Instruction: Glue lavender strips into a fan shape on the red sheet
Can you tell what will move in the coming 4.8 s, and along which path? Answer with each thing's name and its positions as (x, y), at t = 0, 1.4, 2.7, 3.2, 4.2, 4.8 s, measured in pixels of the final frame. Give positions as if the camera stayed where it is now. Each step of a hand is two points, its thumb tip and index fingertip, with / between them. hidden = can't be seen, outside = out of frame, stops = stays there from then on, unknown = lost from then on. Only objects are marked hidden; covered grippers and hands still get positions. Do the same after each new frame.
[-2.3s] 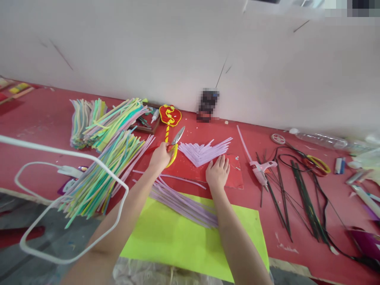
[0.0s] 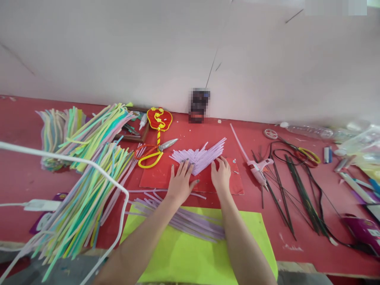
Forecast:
fan of lavender strips: (199, 160) (197, 158) (202, 162) (205, 163) stops
left hand: (195, 179)/(194, 165) (185, 163)/(184, 160) (182, 161)/(183, 164) (180, 161)/(180, 163) (178, 161)/(175, 164) (180, 162)/(176, 164)
right hand: (215, 163)/(215, 158) (206, 164)/(207, 158) (201, 167)/(202, 162) (204, 167)/(205, 161) (205, 167)/(206, 160) (207, 166)/(207, 161)

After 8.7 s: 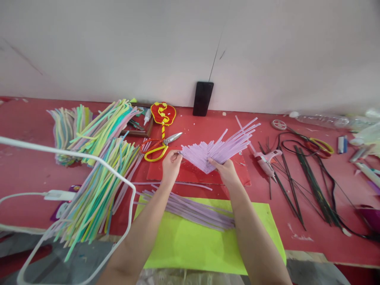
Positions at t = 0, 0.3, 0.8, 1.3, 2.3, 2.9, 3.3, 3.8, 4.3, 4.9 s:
fan of lavender strips: (210, 155) (210, 155) (210, 154) (210, 155) (209, 155) (209, 155) (208, 155) (207, 155) (200, 157) (200, 156)
left hand: (181, 155)/(181, 153) (180, 155)/(180, 153) (182, 151)/(181, 152) (184, 152)/(182, 153) (187, 154)/(185, 153) (188, 155)/(185, 155) (186, 154)/(183, 156) (188, 153)/(186, 152) (186, 154)/(184, 152) (196, 162)/(192, 157)
right hand: (208, 159)/(209, 154) (208, 159)/(209, 154) (208, 159)/(210, 153) (208, 159)/(209, 153) (207, 159)/(208, 152) (207, 159)/(208, 153) (207, 159)/(208, 154) (206, 160)/(206, 155) (200, 162)/(200, 158) (198, 161)/(198, 158)

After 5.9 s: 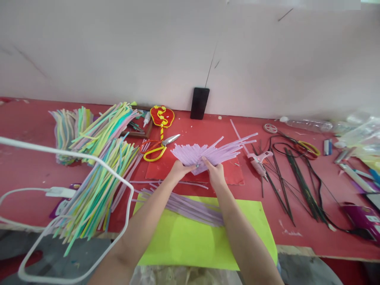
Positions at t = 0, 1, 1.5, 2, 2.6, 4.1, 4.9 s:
fan of lavender strips: (201, 156) (198, 157) (196, 156) (197, 156) (194, 155) (199, 165) (200, 156)
left hand: (199, 166)/(195, 158) (196, 162)/(191, 156) (194, 159)/(190, 156) (189, 155)/(189, 154) (184, 152)/(184, 150) (185, 162)/(188, 159) (183, 151)/(182, 151)
right hand: (203, 158)/(203, 155) (213, 154)/(212, 152) (212, 156)/(211, 156) (215, 156)/(215, 154) (208, 157)/(208, 154) (210, 165)/(207, 162) (220, 153)/(218, 155)

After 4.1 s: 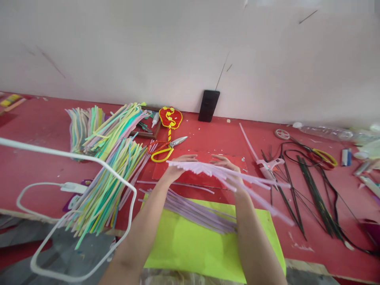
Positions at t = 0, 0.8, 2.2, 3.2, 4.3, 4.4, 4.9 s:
fan of lavender strips: (206, 169) (207, 160) (204, 162) stops
left hand: (192, 165)/(195, 162) (191, 154)/(189, 154) (175, 147)/(183, 145) (180, 156)/(178, 148) (203, 176)/(205, 160) stops
right hand: (218, 170)/(215, 166) (229, 158)/(226, 159) (223, 160)/(223, 161) (225, 160)/(226, 162) (224, 160)/(225, 162) (224, 160)/(225, 161) (210, 163)/(212, 152)

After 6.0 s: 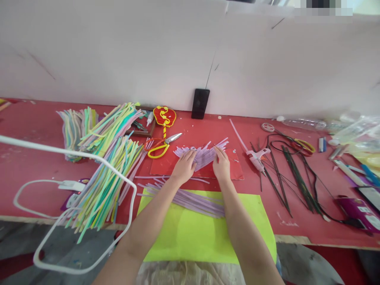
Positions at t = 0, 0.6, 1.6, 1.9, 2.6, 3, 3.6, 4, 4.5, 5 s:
right hand: (217, 156)/(213, 146) (204, 156)/(204, 147) (190, 158)/(191, 150) (187, 160)/(190, 149) (182, 164)/(178, 153) stops

